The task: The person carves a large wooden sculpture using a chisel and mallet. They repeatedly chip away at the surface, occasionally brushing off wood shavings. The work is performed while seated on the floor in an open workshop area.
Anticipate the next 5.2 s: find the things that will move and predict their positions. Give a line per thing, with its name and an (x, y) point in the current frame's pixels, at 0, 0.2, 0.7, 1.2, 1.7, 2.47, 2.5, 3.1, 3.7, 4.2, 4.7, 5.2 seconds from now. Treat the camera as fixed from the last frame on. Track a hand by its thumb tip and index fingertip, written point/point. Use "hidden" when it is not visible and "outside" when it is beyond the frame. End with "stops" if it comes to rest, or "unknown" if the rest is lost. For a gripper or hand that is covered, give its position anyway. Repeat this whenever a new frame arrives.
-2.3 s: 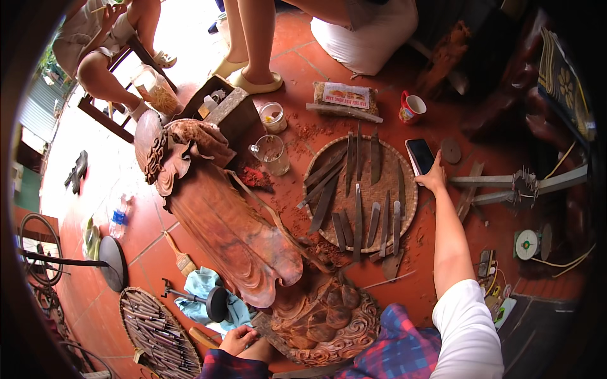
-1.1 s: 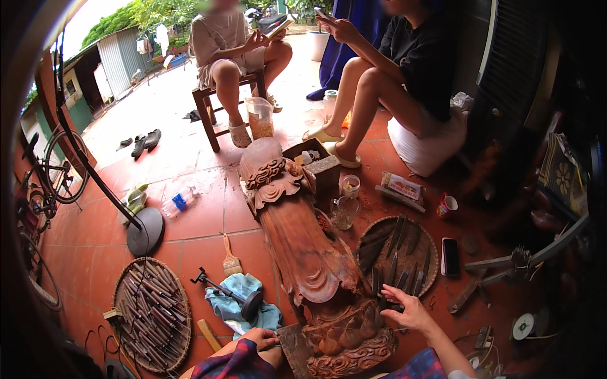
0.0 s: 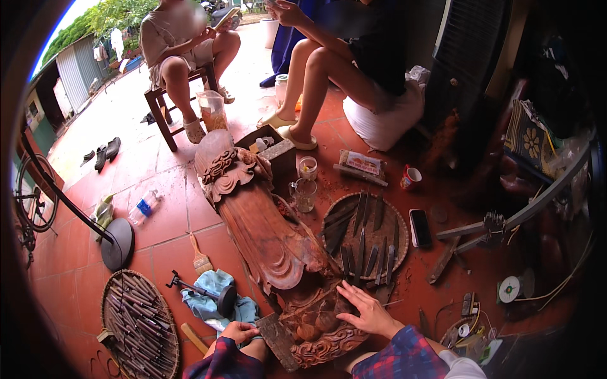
flat steel scraper blade: (390, 263) (390, 263) (390, 263) (390, 263) (390, 263) (384, 256) (380, 263) (336, 276) (330, 262) (321, 265) (316, 265) (326, 261)
right hand: (339, 317)/(340, 287) (367, 278)/(370, 259) (360, 263)/(365, 268) (361, 271)/(370, 277) (386, 267)/(394, 266) (389, 258)/(394, 260) (383, 263)/(390, 265) (345, 286)/(342, 286) (332, 275)/(327, 275) (324, 280)/(321, 275) (317, 282)/(318, 281) (321, 277)/(324, 274)

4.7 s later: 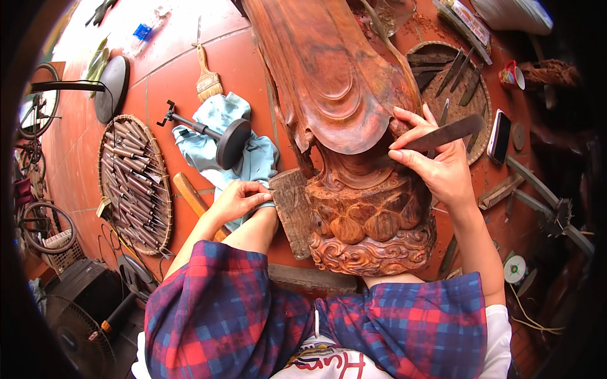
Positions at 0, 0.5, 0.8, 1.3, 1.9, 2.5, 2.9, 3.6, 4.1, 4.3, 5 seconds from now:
flat steel scraper blade: (436, 138) (443, 137) (445, 139) (441, 134) (472, 151) (449, 151) (440, 139) (438, 143) (424, 136) (426, 155) (417, 146)
right hand: (394, 155)/(396, 153) (400, 146)/(408, 143) (398, 151)/(408, 150) (396, 140)/(400, 137) (425, 154)/(423, 147) (411, 158)/(412, 148) (403, 148)/(406, 142) (400, 156)/(401, 150) (400, 148)/(400, 142) (399, 157)/(399, 155) (396, 155)/(394, 149)

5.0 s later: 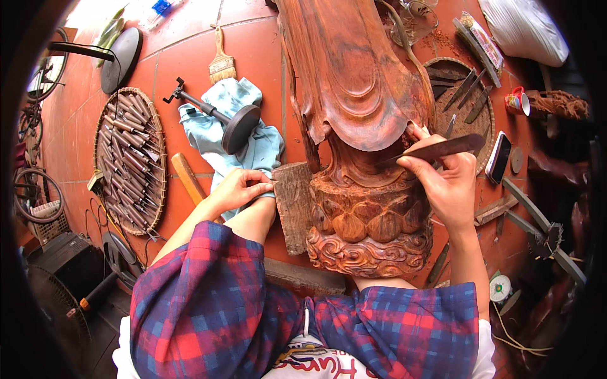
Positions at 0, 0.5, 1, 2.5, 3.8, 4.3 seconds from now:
flat steel scraper blade: (432, 152) (424, 161) (449, 146) (423, 152) (424, 154) (421, 156)
right hand: (408, 159)/(407, 153) (399, 165)/(401, 161) (419, 149)/(423, 147) (386, 160)/(389, 157) (385, 162)/(387, 159) (383, 162)/(386, 164)

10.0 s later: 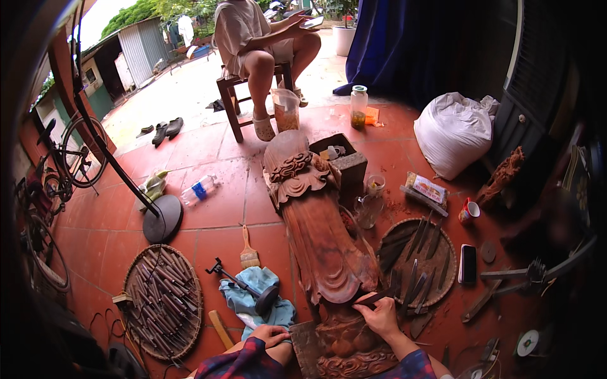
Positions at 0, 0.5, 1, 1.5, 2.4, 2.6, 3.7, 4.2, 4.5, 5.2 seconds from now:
flat steel scraper blade: (371, 298) (369, 297) (374, 297) (389, 291) (378, 297) (379, 295) (375, 294) (373, 293) (372, 294) (383, 299)
right hand: (353, 306)/(357, 301) (354, 308)/(358, 305) (357, 306)/(358, 303) (366, 303)/(366, 299) (359, 307)/(359, 305) stops

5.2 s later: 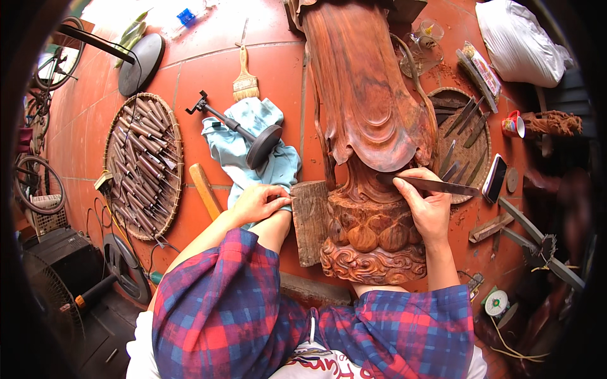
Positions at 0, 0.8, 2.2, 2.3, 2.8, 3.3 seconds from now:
flat steel scraper blade: (434, 186) (508, 196) (320, 176) (326, 178) (323, 172) (318, 180)
left hand: (287, 202)/(286, 200) (331, 188)/(336, 164) (335, 203)/(334, 190) (337, 203)/(336, 190) (343, 198)/(341, 185) (354, 186)/(346, 144)
right hand: (398, 182)/(397, 177) (505, 207)/(487, 183) (278, 165)/(294, 167) (280, 166)/(297, 168) (285, 162)/(306, 168) (262, 193)/(291, 181)

